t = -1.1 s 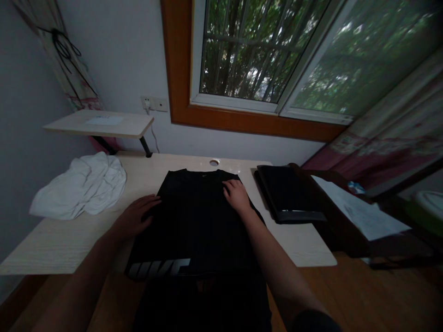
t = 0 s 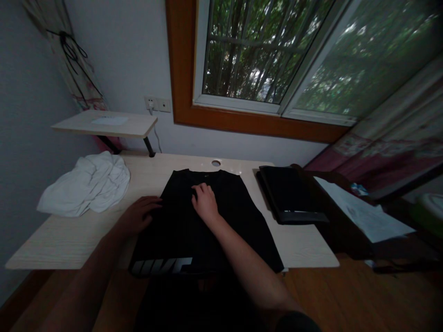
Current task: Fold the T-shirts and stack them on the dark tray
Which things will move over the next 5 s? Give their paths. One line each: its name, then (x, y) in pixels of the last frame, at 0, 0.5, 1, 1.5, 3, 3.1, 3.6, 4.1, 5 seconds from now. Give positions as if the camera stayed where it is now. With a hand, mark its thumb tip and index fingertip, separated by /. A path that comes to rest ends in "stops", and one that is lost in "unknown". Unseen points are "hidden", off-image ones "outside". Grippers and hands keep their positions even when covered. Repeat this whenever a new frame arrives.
black Nike T-shirt: (201, 227) (203, 239) (204, 241) (204, 241) (203, 228) (203, 228) (202, 227) (200, 224) (200, 217)
left hand: (149, 216)/(162, 208) (158, 209)/(165, 203) (183, 189)/(185, 180) (182, 185)/(188, 177) (190, 204)/(194, 192) (188, 204)/(193, 191) (184, 204)/(189, 190) (183, 195)/(187, 182) (184, 183)/(187, 172)
right hand: (194, 196)/(191, 188) (181, 223)/(175, 211) (182, 222)/(175, 211) (182, 223)/(175, 212) (211, 207)/(204, 199) (220, 202)/(214, 193) (232, 205)/(232, 192) unknown

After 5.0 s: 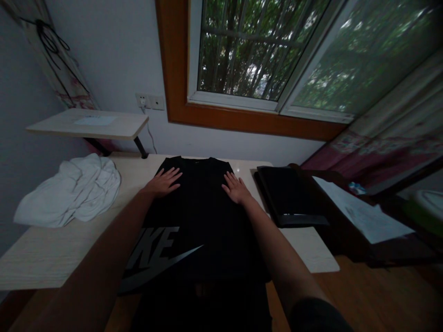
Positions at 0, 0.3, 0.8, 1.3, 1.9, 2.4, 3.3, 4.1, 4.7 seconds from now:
left hand: (178, 186)/(182, 174) (179, 184)/(183, 173) (171, 205)/(174, 191) (172, 204)/(174, 189) (175, 187)/(176, 175) (174, 181)/(177, 171) (167, 182)/(169, 172) (164, 220)/(170, 205) (137, 237)/(145, 217)
right hand: (223, 185)/(224, 175) (223, 185)/(225, 176) (225, 185)/(225, 177) (220, 202)/(222, 189) (219, 186)/(221, 177) unknown

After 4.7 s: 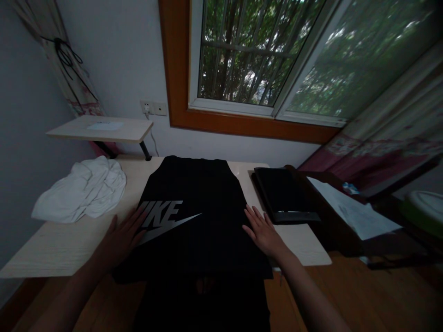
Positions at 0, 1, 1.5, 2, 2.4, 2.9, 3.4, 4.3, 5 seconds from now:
left hand: (142, 232)/(149, 214) (168, 207)/(171, 194) (161, 212)/(166, 199) (154, 216)/(159, 204) (145, 208)/(148, 200) (141, 209)/(145, 203) (142, 210)/(145, 209) (138, 210)/(142, 208) (142, 212)/(145, 216)
right hand: (244, 227)/(243, 210) (225, 205)/(227, 192) (232, 210)/(233, 196) (241, 211)/(240, 201) (245, 209)/(245, 197) (245, 209)/(246, 198) (246, 209)/(244, 199) (246, 207)/(244, 207) (248, 209)/(244, 210)

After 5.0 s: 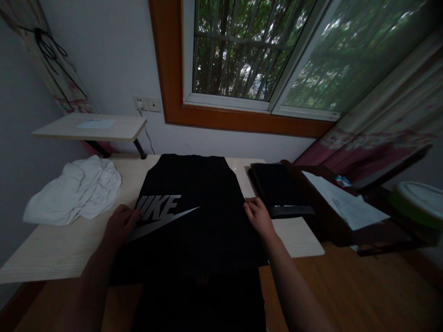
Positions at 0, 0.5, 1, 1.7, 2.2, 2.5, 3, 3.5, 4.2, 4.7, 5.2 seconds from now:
black Nike T-shirt: (192, 216) (192, 217) (193, 216) (193, 219) (194, 220) (194, 222) (195, 223) (200, 222) (192, 227) (192, 227) (177, 225)
left hand: (139, 212)/(142, 216) (143, 211)/(147, 208) (142, 211)/(147, 209) (142, 212)/(146, 207) (144, 213)/(148, 206) (144, 213)/(147, 206) (154, 217)/(159, 205) (163, 215)/(169, 207) (192, 176)/(195, 175) (195, 176)/(192, 165) (181, 162)/(180, 150)
right hand: (245, 205)/(241, 206) (242, 206)/(239, 203) (246, 204)/(240, 201) (246, 205)/(241, 209) (244, 206)/(239, 207) (245, 204)/(242, 208) (236, 193)/(242, 189) (244, 194)/(245, 197) (206, 191)/(204, 181) (200, 208)/(201, 205) (175, 196)/(173, 188)

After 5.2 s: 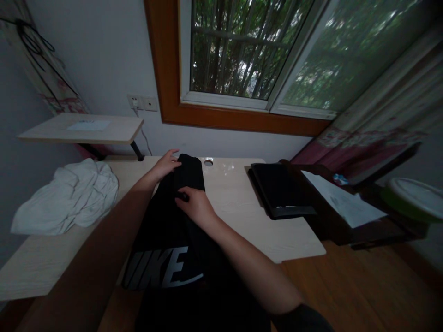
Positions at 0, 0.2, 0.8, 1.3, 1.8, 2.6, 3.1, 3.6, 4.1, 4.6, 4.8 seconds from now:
black Nike T-shirt: (179, 231) (176, 233) (178, 230) (194, 230) (197, 230) (195, 230) (191, 229) (189, 228) (189, 229) (189, 227) (189, 224)
left hand: (181, 164)/(179, 151) (171, 170)/(170, 159) (166, 199)/(159, 183) (180, 209)/(181, 192) (183, 209)/(185, 193) (177, 208)/(177, 209) (172, 205)/(171, 206) (169, 205)/(175, 195) (173, 212)/(180, 202) (175, 201)/(180, 194) (174, 194)/(180, 187)
right hand: (176, 200)/(173, 192) (161, 222)/(158, 209) (188, 196)/(184, 196) (209, 204)/(206, 206) (196, 179)/(186, 177) (193, 176)/(191, 171) (187, 176)/(183, 170) (193, 170)/(192, 166) (211, 209)/(208, 202) (210, 198)/(207, 189) (208, 190)/(205, 183)

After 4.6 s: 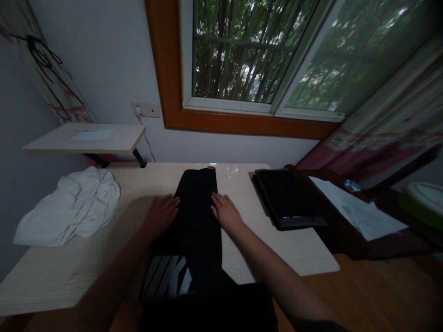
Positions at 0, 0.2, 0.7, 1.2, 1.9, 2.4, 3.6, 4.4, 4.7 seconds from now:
black Nike T-shirt: (191, 237) (190, 235) (195, 229) (196, 229) (200, 226) (201, 225) (199, 228) stops
left hand: (176, 210)/(182, 202) (175, 203)/(181, 195) (178, 190)/(184, 183) (184, 201)/(188, 195) (180, 195)/(187, 187) (180, 192)/(188, 182) (191, 228)/(200, 215) (188, 230)/(194, 230) (179, 247)/(187, 241)
right hand: (212, 207)/(210, 196) (211, 198)/(208, 190) (211, 185)/(208, 179) (211, 200)/(207, 192) (214, 202)/(213, 194) (216, 194)/(214, 189) (214, 243)/(204, 236) (215, 257)/(216, 247) (230, 264)/(216, 240)

